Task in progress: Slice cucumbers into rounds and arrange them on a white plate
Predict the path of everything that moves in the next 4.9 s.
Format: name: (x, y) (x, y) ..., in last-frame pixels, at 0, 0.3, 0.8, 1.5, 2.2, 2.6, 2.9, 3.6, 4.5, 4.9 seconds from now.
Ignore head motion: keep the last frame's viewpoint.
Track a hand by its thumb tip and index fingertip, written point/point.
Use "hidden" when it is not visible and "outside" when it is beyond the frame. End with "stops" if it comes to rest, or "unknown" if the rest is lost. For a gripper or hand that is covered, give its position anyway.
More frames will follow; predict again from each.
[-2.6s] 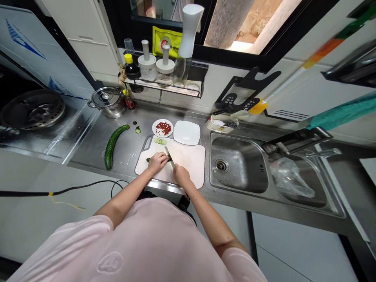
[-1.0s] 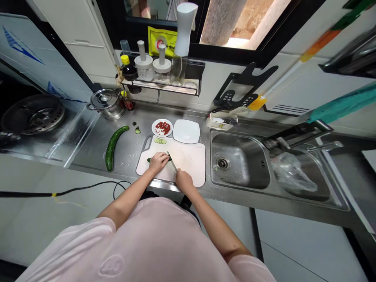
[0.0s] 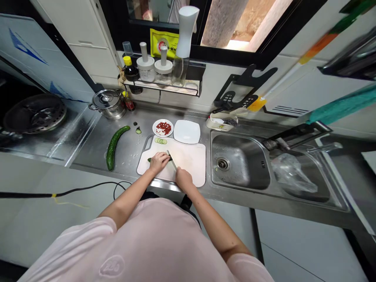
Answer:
kitchen knife with black handle: (175, 164) (175, 165) (173, 160) (181, 169) (187, 167) (188, 168) (188, 167) (189, 168) (188, 167) (187, 165)
small stack of cucumber rounds: hidden hidden hidden hidden (179, 159) (180, 161) (168, 147) (166, 141) stops
left hand: (169, 159)/(170, 158) (169, 159)/(170, 158) (169, 159)/(170, 158) (168, 158)/(169, 156) (180, 161)/(179, 154) (179, 159)/(179, 159) (168, 148)/(168, 146) (166, 142)/(167, 138) (165, 143)/(165, 141) (164, 150)/(164, 148)
right hand: (179, 173)/(178, 173) (180, 175)/(178, 174) (178, 169)/(176, 168) (187, 175)/(187, 176) (191, 174)/(193, 165) (192, 175)/(193, 167) (196, 177)/(197, 170) (197, 178)/(198, 171) (196, 177)/(197, 170) (195, 175)/(195, 169)

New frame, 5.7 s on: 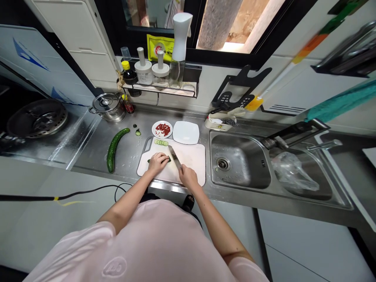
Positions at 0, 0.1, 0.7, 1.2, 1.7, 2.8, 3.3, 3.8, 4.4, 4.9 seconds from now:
right hand: (181, 169)/(181, 170) (180, 169)/(180, 170) (178, 169)/(179, 170) (179, 172)/(179, 171) (183, 177)/(182, 176) (177, 168)/(176, 168) (179, 172)/(178, 171) (176, 167)/(175, 168) (179, 173)/(177, 173) (177, 169)/(175, 168)

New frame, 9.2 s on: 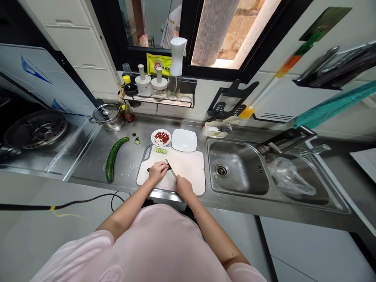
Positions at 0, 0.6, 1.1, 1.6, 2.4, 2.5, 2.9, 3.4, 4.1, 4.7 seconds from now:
kitchen knife with black handle: (173, 172) (171, 170) (175, 175) (178, 171) (182, 171) (182, 171) (182, 173) (188, 171) stops
small stack of cucumber rounds: hidden hidden hidden (175, 164) (174, 160) (174, 161) (173, 163) (166, 157) (166, 151) (166, 151)
left hand: (167, 168)/(169, 167) (167, 168)/(169, 167) (167, 168)/(169, 167) (167, 168)/(168, 166) (174, 164)/(172, 152) (174, 164)/(173, 156) (175, 165)/(175, 161) (166, 157)/(165, 156) (166, 152)/(166, 150) (166, 152)/(165, 152)
right hand: (180, 182)/(177, 181) (178, 178)/(176, 178) (181, 185)/(180, 184) (183, 183)/(183, 178) (184, 182)/(186, 172) (184, 182)/(186, 173) (186, 185)/(186, 174) (193, 183)/(194, 175) stops

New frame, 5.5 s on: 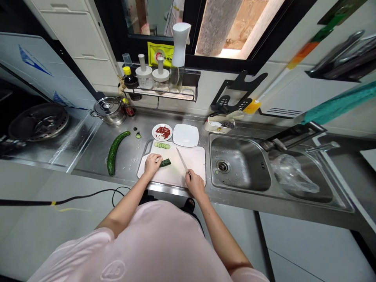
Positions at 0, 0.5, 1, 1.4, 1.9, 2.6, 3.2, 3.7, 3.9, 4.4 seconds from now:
kitchen knife with black handle: (184, 164) (178, 164) (176, 164) (175, 165) (174, 165) (177, 169) (173, 164) stops
left hand: (161, 158)/(162, 158) (165, 160)/(166, 159) (168, 162)/(169, 161) stops
right hand: (188, 173)/(188, 171) (181, 172)/(182, 174) (179, 171)/(180, 172) (178, 171)/(179, 172) (179, 172)/(179, 173) (181, 177)/(181, 177) (178, 171)/(177, 171) (177, 171)/(177, 171) (178, 172)/(177, 172) (175, 168)/(174, 169)

